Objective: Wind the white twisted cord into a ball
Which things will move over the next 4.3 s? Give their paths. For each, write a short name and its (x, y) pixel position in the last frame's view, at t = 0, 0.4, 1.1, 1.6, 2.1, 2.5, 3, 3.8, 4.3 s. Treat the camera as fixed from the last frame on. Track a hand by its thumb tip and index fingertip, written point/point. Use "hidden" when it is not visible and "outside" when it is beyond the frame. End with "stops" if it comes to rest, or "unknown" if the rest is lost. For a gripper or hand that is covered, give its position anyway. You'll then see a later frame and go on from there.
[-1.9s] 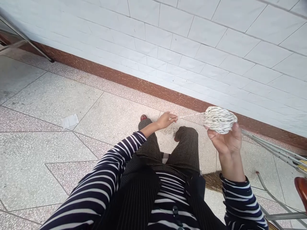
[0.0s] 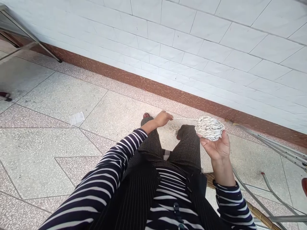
ball of white twisted cord: (210, 128) (205, 130) (202, 127) (209, 114) (185, 123) (181, 132) (183, 140) (184, 139) (186, 145)
left hand: (170, 119)/(171, 122) (171, 124)/(171, 126) (191, 126)/(194, 128) (177, 130)/(176, 135) (178, 127)/(174, 132) (177, 128)/(173, 132) (174, 129)/(172, 132) (181, 132)/(183, 131) (173, 133)/(170, 136)
right hand: (224, 130)/(214, 122) (217, 131)/(210, 122) (209, 127)/(204, 119) (209, 115)/(213, 108) (180, 126)/(183, 118) (178, 134)/(179, 126) (186, 141)/(181, 135) (187, 137)/(181, 136) (189, 143)/(183, 141)

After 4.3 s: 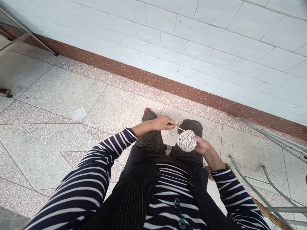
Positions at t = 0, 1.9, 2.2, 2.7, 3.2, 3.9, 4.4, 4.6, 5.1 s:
ball of white twisted cord: (187, 141) (221, 138) (223, 137) (228, 139) (190, 142) (209, 156) (222, 147) (195, 131) (193, 134)
left hand: (174, 128)/(171, 131) (171, 116)/(172, 120) (170, 115)/(173, 113) (166, 115)/(169, 112) (183, 129)/(183, 131) (167, 103)/(168, 106) (167, 94)/(168, 97) (182, 115)/(186, 109) (181, 116)/(181, 121)
right hand: (190, 138)/(184, 137) (234, 141)/(218, 126) (239, 140)/(212, 121) (242, 137)/(215, 121) (198, 138)/(186, 129) unknown

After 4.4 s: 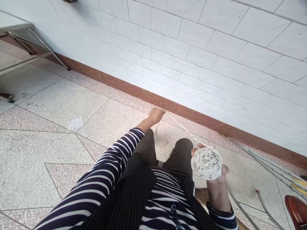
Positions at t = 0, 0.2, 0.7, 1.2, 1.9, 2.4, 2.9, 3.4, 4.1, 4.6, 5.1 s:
ball of white twisted cord: (207, 164) (186, 148) (184, 151) (184, 147) (177, 150) (176, 153) (186, 150) (189, 134) (185, 125) (174, 145) (183, 143)
left hand: (164, 113)/(164, 116) (175, 133)/(179, 127) (174, 133)/(174, 138) (168, 132)/(167, 137) (176, 141)/(179, 141) (171, 141)/(171, 144) (170, 128)/(171, 131) (170, 138)/(168, 142) (172, 141)/(170, 146) (170, 134)/(170, 138) (169, 128)/(169, 131)
right hand: (218, 164)/(196, 147) (192, 146)/(186, 143) (189, 148)/(183, 146) (189, 148)/(184, 140) (181, 148)/(177, 146) (178, 152)/(174, 147) (192, 151)/(184, 139) (191, 137)/(192, 126) (180, 128)/(188, 120) (176, 144)/(174, 141) (188, 143)/(182, 133)

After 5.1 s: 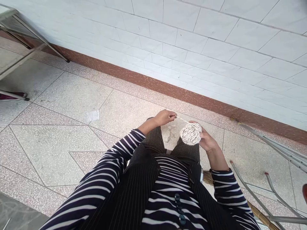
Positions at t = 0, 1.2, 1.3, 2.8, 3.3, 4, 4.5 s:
ball of white twisted cord: (191, 134) (220, 108) (220, 107) (202, 107) (182, 129) (199, 115) (210, 104)
left hand: (175, 118)/(175, 121) (180, 121)/(180, 124) (181, 121)/(182, 120) (176, 134)/(178, 136) (180, 117)/(180, 119) (181, 112)/(182, 115) (184, 110)/(184, 115)
right hand: (197, 135)/(189, 124) (227, 115)/(222, 94) (228, 117)/(226, 93) (197, 113)/(207, 104) (185, 133)/(183, 122) (205, 124)/(209, 106) (214, 118)/(228, 96)

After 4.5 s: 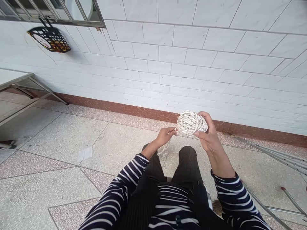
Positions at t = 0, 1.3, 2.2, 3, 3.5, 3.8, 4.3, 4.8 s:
ball of white twisted cord: (192, 123) (197, 128) (182, 147) (189, 149) (200, 148) (205, 146) (206, 143) (199, 143)
left hand: (175, 131)/(177, 135) (177, 149)/(176, 155) (179, 142)/(181, 143) (176, 148)/(177, 148) (172, 142)/(172, 145) (161, 133)/(162, 136) (163, 133)/(163, 133) (184, 136)/(184, 138)
right hand: (192, 133)/(199, 116) (194, 134)/(202, 123) (180, 150)/(181, 141) (196, 152)/(188, 139) (206, 150)/(199, 138) (212, 148)/(206, 137) (213, 145)/(205, 132) (206, 145)/(198, 132)

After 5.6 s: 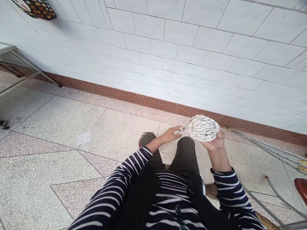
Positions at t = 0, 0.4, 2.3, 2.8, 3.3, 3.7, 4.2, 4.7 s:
ball of white twisted cord: (203, 128) (211, 127) hidden (244, 143) (192, 132) (191, 127) (185, 144) (201, 125)
left hand: (182, 135)/(184, 130) (175, 128)/(177, 132) unknown
right hand: (214, 131)/(203, 113) (220, 129)/(214, 116) unknown

